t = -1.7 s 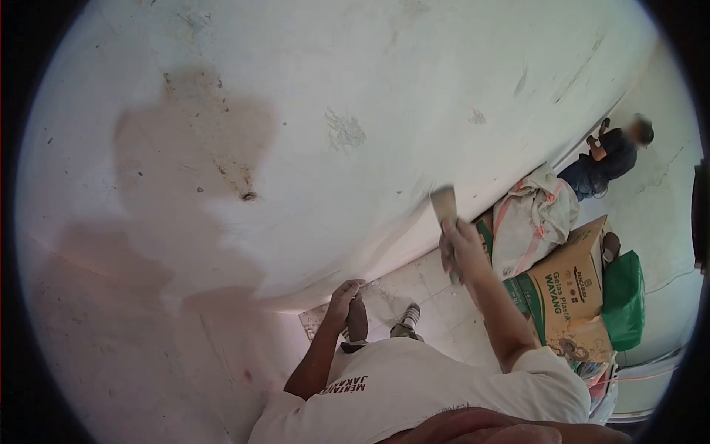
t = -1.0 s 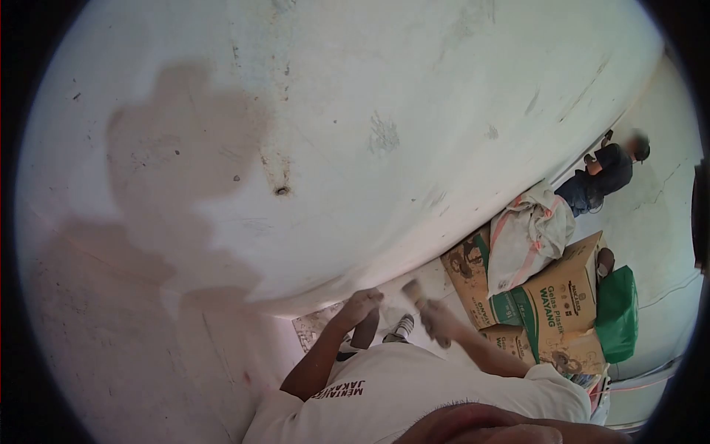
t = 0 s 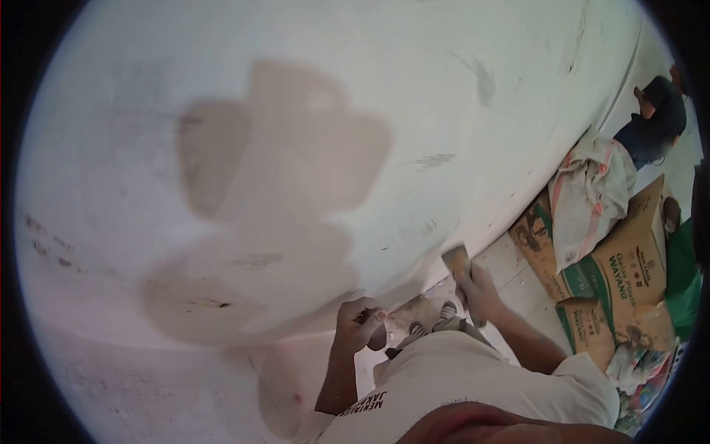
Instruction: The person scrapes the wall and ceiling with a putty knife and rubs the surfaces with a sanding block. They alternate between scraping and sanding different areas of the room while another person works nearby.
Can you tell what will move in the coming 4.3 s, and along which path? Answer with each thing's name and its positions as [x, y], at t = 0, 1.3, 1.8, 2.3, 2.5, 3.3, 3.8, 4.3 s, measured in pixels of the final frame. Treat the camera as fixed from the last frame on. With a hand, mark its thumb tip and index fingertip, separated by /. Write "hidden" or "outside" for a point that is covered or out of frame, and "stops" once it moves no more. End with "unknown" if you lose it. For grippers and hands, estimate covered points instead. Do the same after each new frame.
putty knife with gray-green handle: [465, 282] [456, 265] [473, 288] [462, 256] [466, 298] [451, 318] [506, 326] [512, 322]
dark brown sanding block: [376, 331] [384, 333] [386, 328] [381, 331] [380, 335] [392, 334] [459, 361] [516, 367]
left hand: [385, 312]/[382, 313] [417, 318]/[416, 319] [420, 309]/[421, 310] [414, 312]/[414, 315] [410, 312]/[411, 314] [411, 307]/[415, 317] [495, 347]/[494, 343] [526, 331]/[527, 325]
right hand: [456, 269]/[455, 277] [451, 255]/[449, 270] [465, 268]/[464, 283] [454, 244]/[456, 263] [456, 280]/[461, 296] [444, 305]/[442, 316] [503, 323]/[497, 321] [535, 355]/[538, 339]

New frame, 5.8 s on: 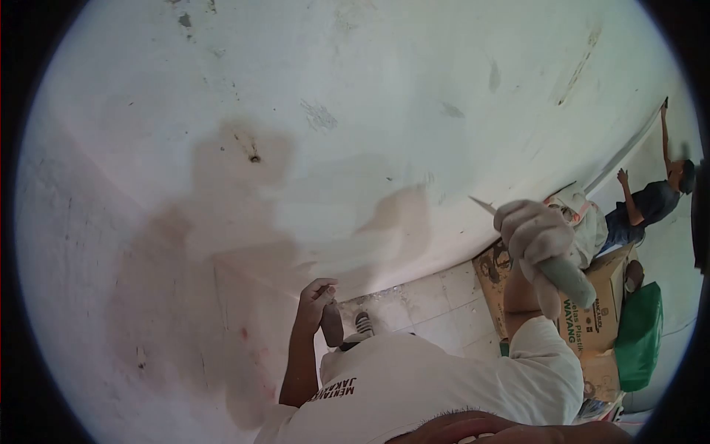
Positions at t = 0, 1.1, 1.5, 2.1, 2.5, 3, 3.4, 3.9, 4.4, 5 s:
putty knife with gray-green handle: [535, 249] [430, 256] [445, 269] [433, 285] [440, 234] [437, 264] [439, 256] [429, 274] [451, 256] [464, 273]
dark brown sanding block: [332, 322] [343, 311] [363, 305] [366, 290] [354, 292] [353, 293] [356, 298] [352, 297] [383, 305] [436, 331]
left hand: [334, 288]/[337, 283] [338, 276]/[343, 273] [361, 266]/[365, 266] [380, 256]/[384, 256] [367, 260]/[371, 260] [364, 263]/[368, 263] [370, 269]/[374, 270] [364, 265]/[368, 265] [398, 276]/[402, 273] [462, 300]/[459, 293]
right hand: [543, 312]/[532, 255] [431, 260]/[420, 260] [443, 275]/[443, 263] [434, 281]/[428, 286] [438, 224]/[435, 241] [436, 253]/[432, 269] [438, 244]/[434, 261] [427, 262]/[425, 276] [451, 243]/[446, 257] [462, 271]/[455, 275]

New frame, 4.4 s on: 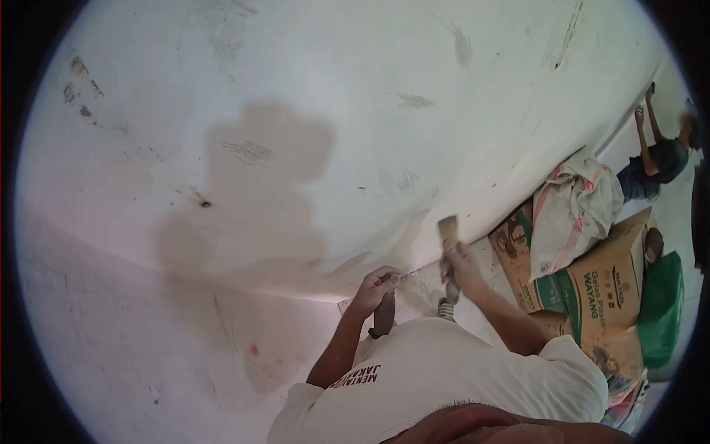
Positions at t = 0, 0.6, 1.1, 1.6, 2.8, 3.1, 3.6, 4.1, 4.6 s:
putty knife with gray-green handle: [450, 255] [467, 271] [454, 302] [449, 284] [431, 221] [403, 280] [384, 265] [379, 281] [429, 254]
dark brown sanding block: [384, 312] [443, 333] [455, 357] [418, 373] [348, 324] [361, 331] [424, 297] [461, 246] [467, 237]
left hand: [397, 280]/[402, 275] [468, 298]/[466, 290] [464, 318]/[456, 309] [417, 337]/[416, 332] [364, 293]/[368, 287] [388, 301]/[386, 288] [420, 261]/[419, 258] [412, 265]/[402, 260] [431, 254]/[425, 249]
right hand: [448, 241]/[445, 257] [465, 270]/[457, 274] [455, 305]/[447, 311] [442, 275]/[432, 276] [430, 194]/[427, 212] [397, 268]/[396, 275] [427, 267]/[412, 251] [468, 254]/[458, 248] [474, 243]/[462, 236]

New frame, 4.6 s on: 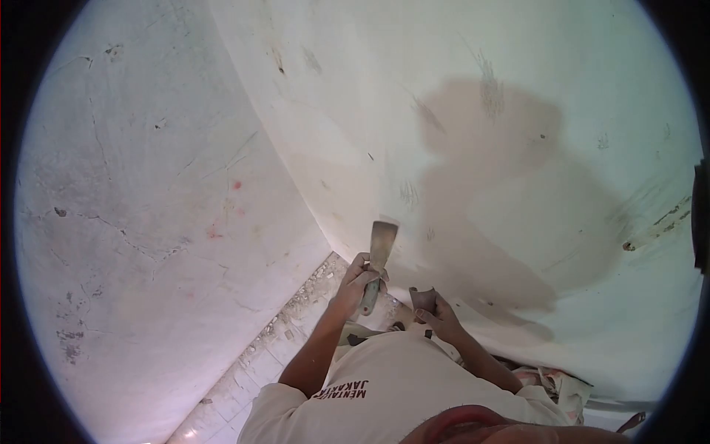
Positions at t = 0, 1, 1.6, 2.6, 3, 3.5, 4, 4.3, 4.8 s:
putty knife with gray-green handle: [376, 265] [364, 251] [367, 235] [353, 246] [361, 238] [360, 224] [369, 218] [348, 247] [362, 217]
dark brown sanding block: [423, 303] [425, 310] [428, 307] [437, 311] [434, 312] [411, 311] [377, 304] [366, 309] [356, 304]
left hand: [376, 266]/[380, 260] [374, 245]/[367, 264] [378, 230]/[366, 251] [365, 243]/[353, 265] [374, 233]/[360, 255] [372, 222]/[359, 244] [377, 218]/[368, 219] [353, 246]/[349, 245] [365, 225]/[368, 214]
right hand: [419, 312]/[421, 298] [421, 318]/[422, 303] [424, 313]/[425, 300] [431, 318]/[433, 310] [429, 317]/[430, 310] [406, 315]/[410, 308] [370, 306]/[378, 301] [360, 309]/[367, 306] [351, 304]/[355, 302]

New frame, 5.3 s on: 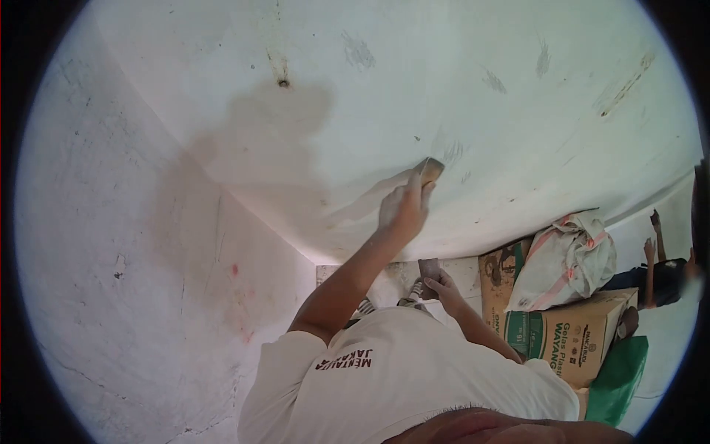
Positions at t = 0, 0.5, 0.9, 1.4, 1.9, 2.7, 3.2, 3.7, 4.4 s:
putty knife with gray-green handle: [418, 186] [395, 203] [418, 192] [448, 264] [451, 239] [427, 251] [430, 217] stops
dark brown sanding block: [429, 276] [440, 268] [456, 257] [458, 248] [467, 231] [402, 242] [397, 243] [389, 241] [385, 237]
left hand: [429, 191]/[416, 178] [404, 194]/[394, 197] [431, 186]/[418, 186] [465, 254]/[462, 263] [466, 238]/[465, 242] [401, 257]/[401, 254] [395, 253]/[393, 255] [388, 247]/[384, 251] [384, 240]/[381, 247]
right hand: [427, 278]/[425, 275] [439, 269]/[437, 268] [455, 258]/[453, 256] [460, 258]/[452, 249] [431, 276]/[428, 263] [424, 250]/[417, 259] [420, 228]/[414, 236] [429, 219]/[420, 230] [426, 218]/[418, 233]

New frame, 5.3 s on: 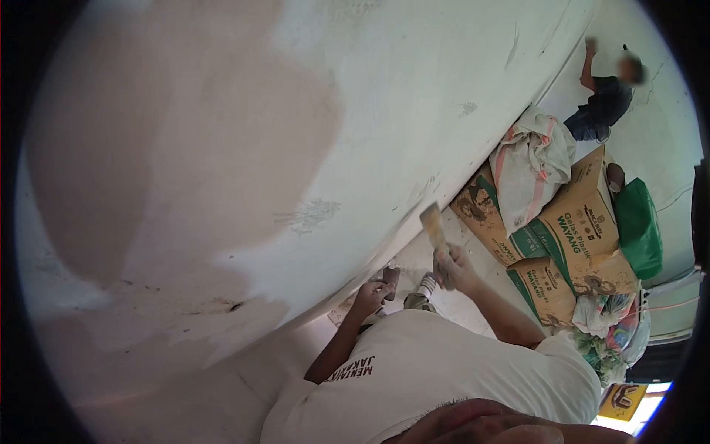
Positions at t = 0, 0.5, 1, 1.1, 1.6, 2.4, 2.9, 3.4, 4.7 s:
putty knife with gray-green handle: [440, 244] [436, 270] [440, 262] [443, 230] [448, 236] [452, 220] [470, 197] [465, 289] [602, 166]
dark brown sanding block: [389, 282] [387, 288] [394, 281] [393, 282] [390, 271] [392, 277] [399, 289] [398, 306] [416, 340]
left hand: [391, 284]/[392, 292] [387, 281]/[382, 297] [394, 274]/[387, 289] [393, 274]/[387, 289] [389, 272]/[388, 283] [390, 292]/[386, 290] [398, 301]/[394, 281] [410, 318]/[394, 310] [430, 345]/[414, 343]
right hand: [438, 251]/[436, 265] [433, 273]/[433, 284] [436, 263]/[436, 275] [438, 232]/[437, 244] [445, 238]/[445, 256] [448, 225]/[448, 245] [467, 199]/[460, 220] [479, 308]/[471, 300] [601, 174]/[592, 155]

